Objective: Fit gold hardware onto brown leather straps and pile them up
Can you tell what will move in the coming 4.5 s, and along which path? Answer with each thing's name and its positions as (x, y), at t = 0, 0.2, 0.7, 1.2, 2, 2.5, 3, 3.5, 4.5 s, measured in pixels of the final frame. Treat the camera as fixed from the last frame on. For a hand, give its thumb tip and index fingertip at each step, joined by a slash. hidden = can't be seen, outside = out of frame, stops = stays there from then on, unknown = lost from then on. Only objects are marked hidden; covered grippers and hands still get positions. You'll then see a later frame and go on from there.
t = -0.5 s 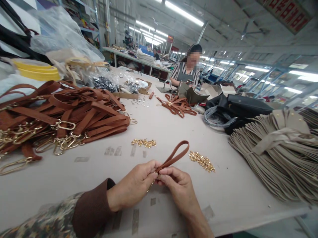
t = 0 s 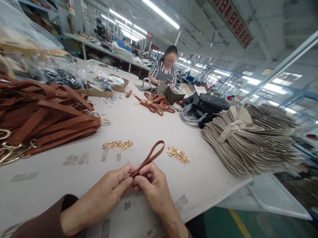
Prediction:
brown leather strap with gold clasp: (145, 162) (147, 163) (145, 160) (147, 165) (150, 167) (154, 170) (159, 172) (156, 168) (156, 174)
small gold rivet cap: hidden hidden hidden hidden (141, 178) (143, 179) (143, 179) (144, 180) (142, 185)
left hand: (137, 177)/(144, 180) (139, 180)/(145, 179) (138, 168)/(140, 169) (140, 179)/(142, 177) (137, 182)/(144, 182) (139, 183)/(146, 183) (139, 185)/(145, 186) (140, 183)/(144, 185) (135, 186)/(142, 188)
right hand: (136, 178)/(139, 177) (137, 178)/(143, 177) (188, 165)/(185, 164) (182, 164)/(181, 165) (145, 182)/(141, 180) (142, 181)/(139, 181) (143, 182)/(141, 180) (148, 182)/(155, 179) (145, 190)/(142, 187)

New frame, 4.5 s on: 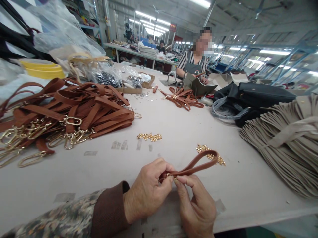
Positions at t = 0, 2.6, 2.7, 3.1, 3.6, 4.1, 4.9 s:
brown leather strap with gold clasp: hidden hidden hidden (164, 131) (175, 155) (181, 160) (184, 164)
small gold rivet: hidden hidden hidden hidden (180, 171) (176, 172) (176, 176)
right hand: (179, 183)/(176, 179) (183, 177)/(177, 164) (161, 166)/(160, 153) (157, 153)/(154, 148) (182, 173)/(180, 173) (176, 174)/(175, 175) (177, 176)/(181, 180)

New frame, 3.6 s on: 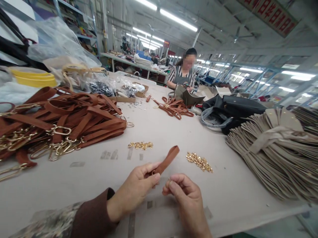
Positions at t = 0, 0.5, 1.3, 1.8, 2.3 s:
brown leather strap with gold clasp: (164, 164) (169, 169) (173, 173) (174, 174) (169, 165)
small gold rivet: (169, 179) (164, 181) (165, 184) (163, 179) (161, 175)
left hand: (162, 176)/(168, 164) (161, 183)/(171, 185) (163, 187)/(167, 197) (163, 189)/(172, 186) (166, 179)/(166, 175)
right hand: (170, 181)/(169, 182) (164, 183)/(163, 184) (165, 185)/(170, 189) (165, 183)/(170, 188) (213, 173)/(209, 169)

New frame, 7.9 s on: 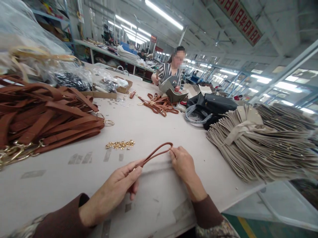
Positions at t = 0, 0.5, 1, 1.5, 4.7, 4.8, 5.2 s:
brown leather strap with gold clasp: (151, 157) (148, 162) (154, 163) (151, 163) hidden hidden hidden
left hand: (142, 166)/(146, 162) (143, 170)/(145, 169) (142, 170)/(142, 174) (140, 175)/(144, 177) (143, 148)/(141, 149) (141, 152)/(140, 150) (135, 152)/(136, 147)
right hand: (172, 152)/(169, 152) (173, 151)/(172, 156) (156, 176)/(153, 178) (148, 176)/(141, 176) (131, 154)/(126, 154) (136, 154)/(131, 157) (155, 160)/(153, 165)

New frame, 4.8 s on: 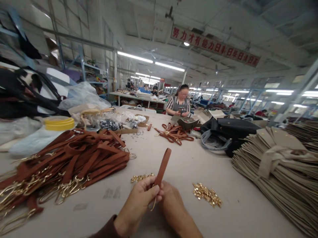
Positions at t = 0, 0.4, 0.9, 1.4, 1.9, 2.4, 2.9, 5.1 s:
brown leather strap with gold clasp: (161, 172) (158, 173) (162, 178) (172, 191) (175, 196) (180, 200) (175, 187) hidden
left hand: (166, 188)/(164, 185) (159, 188)/(159, 182) (162, 194)/(162, 188) (170, 212)/(175, 205) (171, 215)/(180, 212) (172, 216)/(178, 220) (167, 199)/(168, 195) unknown
right hand: (159, 190)/(155, 194) (179, 198)/(177, 205) (172, 201)/(169, 207) (172, 212)/(170, 213) (171, 214)/(171, 215) (171, 212)/(175, 215) (196, 192)/(194, 194) unknown

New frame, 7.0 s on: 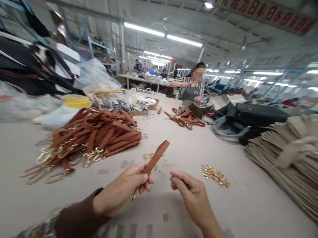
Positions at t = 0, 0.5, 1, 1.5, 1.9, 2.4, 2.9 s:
brown leather strap with gold clasp: (153, 161) (184, 174) (183, 178) (187, 179) (186, 173) (183, 178) (182, 179)
left hand: (152, 178)/(154, 177) (180, 189)/(184, 193) (176, 191)/(181, 198) (182, 194)/(189, 196) (177, 183)/(177, 176) (177, 189)/(180, 183) (178, 190)/(183, 186)
right hand: (175, 178)/(172, 176) (178, 191)/(177, 192) (176, 193)/(174, 195) (178, 192)/(183, 194) (211, 177)/(209, 179) (211, 176)/(210, 181) (181, 189)/(175, 189)

